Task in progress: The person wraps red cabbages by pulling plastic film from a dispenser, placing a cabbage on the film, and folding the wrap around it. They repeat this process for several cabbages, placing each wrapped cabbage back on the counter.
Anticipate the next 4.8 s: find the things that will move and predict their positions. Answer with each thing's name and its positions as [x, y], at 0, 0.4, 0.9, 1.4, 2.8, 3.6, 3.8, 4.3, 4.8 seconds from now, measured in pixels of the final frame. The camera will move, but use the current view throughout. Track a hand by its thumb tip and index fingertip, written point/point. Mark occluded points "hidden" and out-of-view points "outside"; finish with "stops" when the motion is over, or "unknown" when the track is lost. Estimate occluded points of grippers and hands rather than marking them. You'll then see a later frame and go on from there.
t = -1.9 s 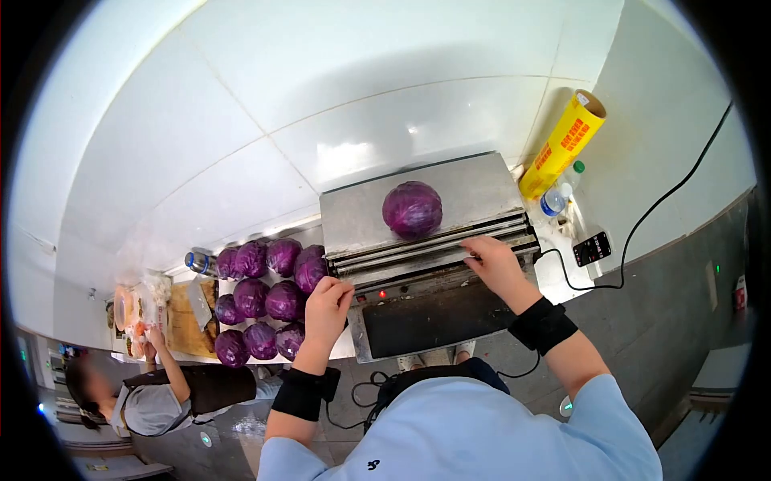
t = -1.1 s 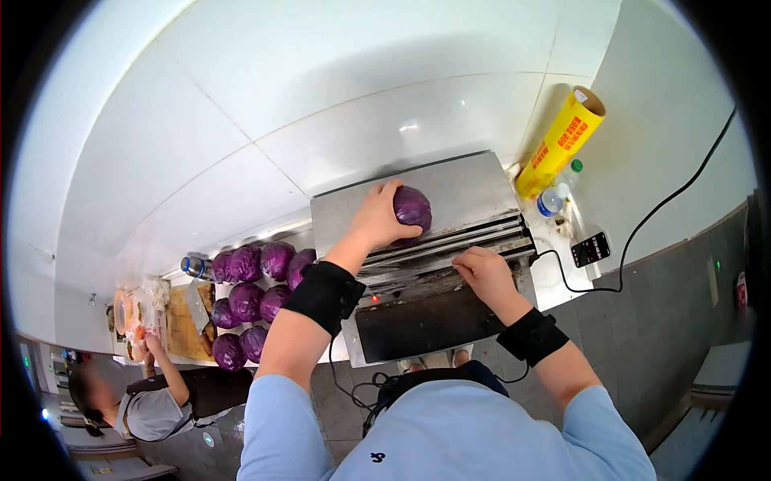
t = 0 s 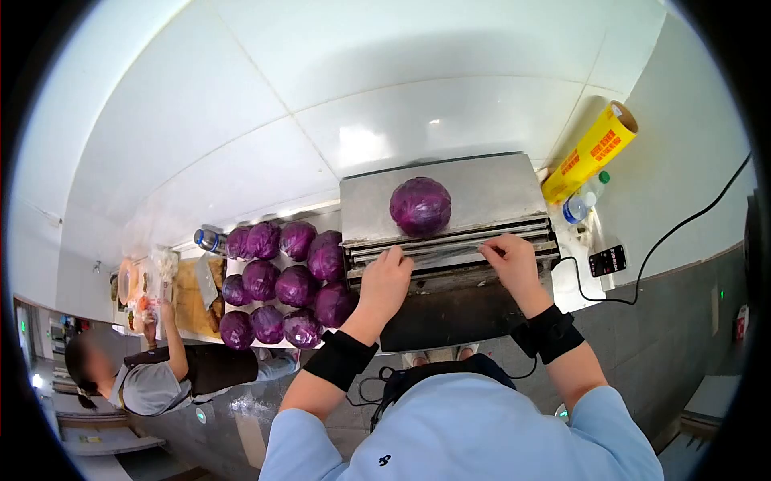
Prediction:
clear plastic film sheet: [443, 251] [439, 245] [437, 251] [439, 272] [433, 256] [435, 259] [422, 182] [416, 170] [420, 201]
left hand: [408, 273]/[404, 268] [389, 262]/[391, 254] [376, 273]/[381, 260] [376, 290]/[381, 277] [352, 268]/[352, 262] [339, 278]/[338, 276] [338, 193]/[334, 191] [362, 142]/[360, 147] [377, 186]/[372, 186]
right hand: [483, 247]/[487, 245] [485, 247]/[490, 245] [491, 251]/[492, 247] [499, 281]/[496, 274] [518, 263]/[523, 261] [536, 266]/[541, 259] [514, 160]/[515, 155] [465, 120]/[469, 121] [464, 162]/[466, 163]

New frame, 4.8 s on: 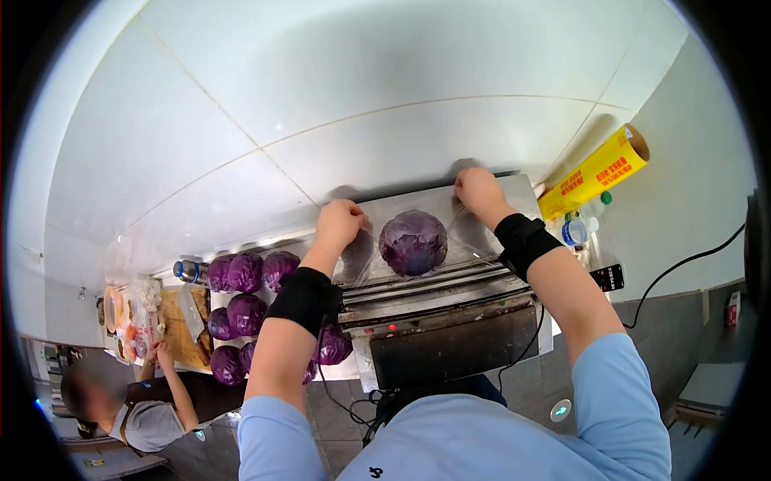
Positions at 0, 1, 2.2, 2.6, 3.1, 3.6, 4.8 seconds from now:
red cabbage: [413, 243] [415, 248] [422, 305] [433, 362] [432, 359] [430, 374] outside
clear plastic film sheet: [412, 232] [414, 245] [422, 292] [433, 335] [433, 336] [431, 365] outside
left hand: [363, 217]/[358, 217] [389, 219]/[392, 217] [429, 335]/[389, 278] [440, 393]/[401, 337] [433, 387]/[404, 341] [433, 403]/[405, 353] outside/[503, 475]
right hand: [459, 187]/[461, 188] [427, 203]/[419, 208] [433, 340]/[438, 265] [444, 394]/[451, 325] [439, 388]/[446, 328] [440, 399]/[437, 342] outside/[526, 430]

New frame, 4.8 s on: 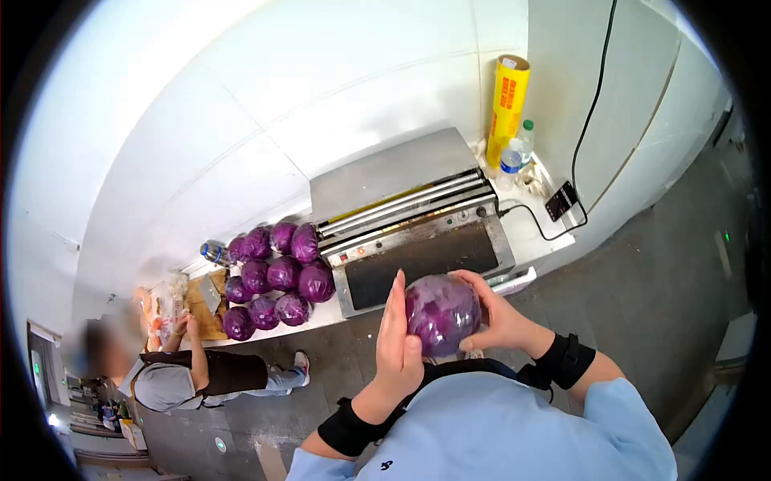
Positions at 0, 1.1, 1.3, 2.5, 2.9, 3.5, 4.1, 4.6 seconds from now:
red cabbage: [441, 314] [371, 287] [389, 285] [395, 290] [344, 319] [299, 309] [359, 342] [331, 337]
clear plastic film sheet: [441, 314] [398, 270] [393, 277] [395, 290] [344, 319] [299, 309] hidden hidden
left hand: [407, 333]/[407, 280] [338, 325]/[351, 251] [377, 330]/[354, 249] [378, 315]/[371, 255] [327, 318]/[325, 293] [281, 302]/[300, 283] [318, 301]/[312, 267] [315, 302]/[307, 266]
right hand: [458, 351]/[450, 274] [472, 254]/[451, 248] [437, 248]/[407, 231] [433, 261]/[404, 243] [357, 350]/[351, 281] [297, 310]/[321, 280] [367, 350]/[379, 318] [334, 341]/[349, 313]

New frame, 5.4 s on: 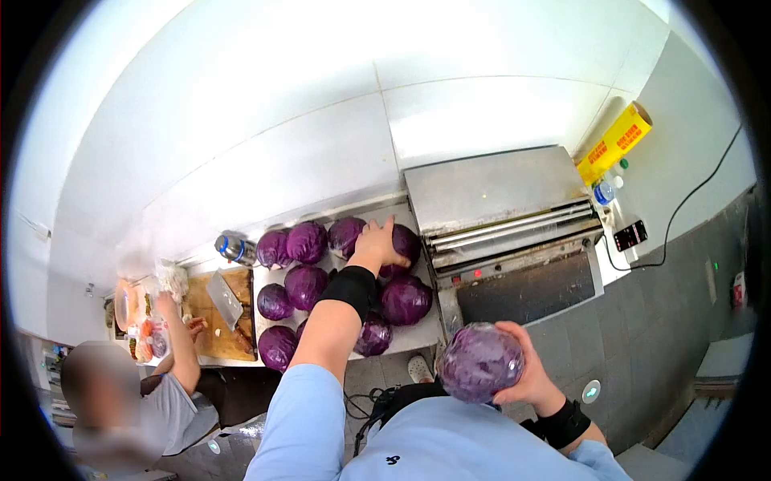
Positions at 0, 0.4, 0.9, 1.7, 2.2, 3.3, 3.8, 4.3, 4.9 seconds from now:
red cabbage: [481, 362] [448, 337] [390, 324] [374, 223] [388, 225] stops
red cabbage: [399, 248] [397, 245] [386, 244] [295, 247] [296, 263] [390, 191] [480, 179] [491, 171] [532, 177]
left hand: [405, 267]/[388, 216] [398, 269]/[392, 220] [389, 268]/[381, 221] [274, 260]/[280, 246] [271, 279]/[284, 262] [333, 232]/[311, 208] [362, 257]/[344, 216] [361, 253]/[344, 213] [359, 239]/[337, 206]
right hand: [490, 404]/[498, 323] [456, 377]/[450, 301] [387, 351]/[390, 295] [377, 237]/[357, 206] [400, 225]/[375, 206] [392, 201]/[416, 161] [480, 184]/[495, 151] [490, 198]/[487, 147] [527, 190]/[554, 158]

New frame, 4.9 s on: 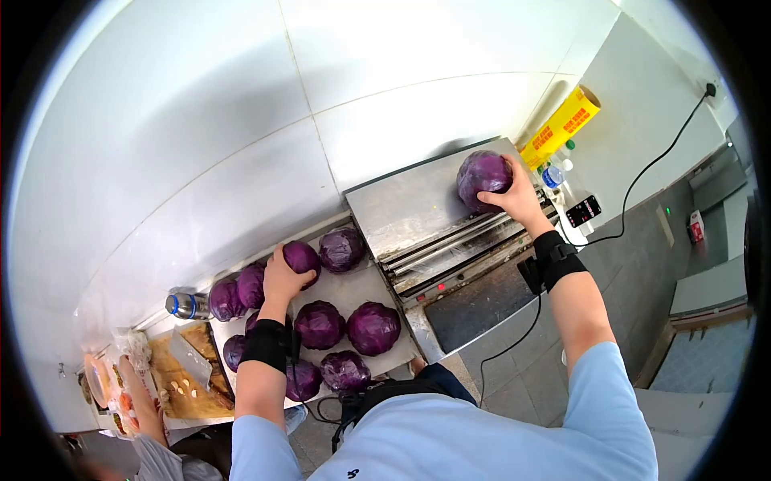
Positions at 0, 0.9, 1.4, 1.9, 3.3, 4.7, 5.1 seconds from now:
red cabbage: [298, 263] [245, 283] [224, 339] [223, 350] [233, 374] [244, 367] [244, 364]
red cabbage: [345, 372] [345, 372] [339, 375] [342, 376] [291, 263] stops
left hand: [311, 274]/[281, 243] [228, 281]/[230, 280] [209, 349]/[210, 336] [209, 363]/[210, 348] [231, 389]/[217, 373] [242, 382]/[227, 367] [254, 378]/[220, 354]
right hand: [482, 196]/[505, 157] [371, 313]/[360, 278] [352, 397]/[315, 377] [357, 390]/[323, 386] [297, 287]/[271, 252] [296, 289]/[273, 256] [273, 255]/[259, 218]

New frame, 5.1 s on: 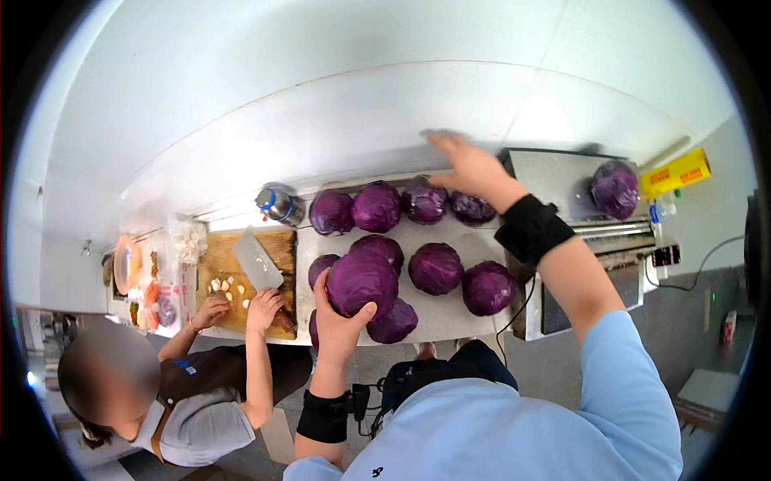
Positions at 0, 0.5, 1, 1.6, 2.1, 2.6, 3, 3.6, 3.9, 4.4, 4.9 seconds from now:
red cabbage: [614, 190] [614, 190] [614, 190] [614, 190] [614, 190] [614, 190] [616, 186] [627, 185] [614, 191] [617, 195] [635, 202]
red cabbage: [363, 285] [460, 334] [453, 338] [447, 322] [452, 326] [471, 333] [479, 328] stops
left hand: [377, 304]/[331, 267] [459, 362]/[450, 310] [465, 355]/[434, 325] [452, 345]/[438, 314] [455, 351]/[443, 318] [477, 352]/[465, 324] [543, 353]/[537, 335] [568, 331]/[560, 312] [575, 310]/[569, 287] [579, 296]/[574, 272] [585, 272]/[591, 256]
right hand: [440, 179]/[437, 136] [483, 351]/[477, 329] [469, 351]/[462, 325] [457, 334]/[454, 310] [459, 354]/[463, 332] [646, 253]/[647, 238] [616, 208]/[628, 159] [635, 195]/[633, 158] [609, 215]/[617, 164] [614, 218]/[617, 165] [634, 211]/[644, 165]

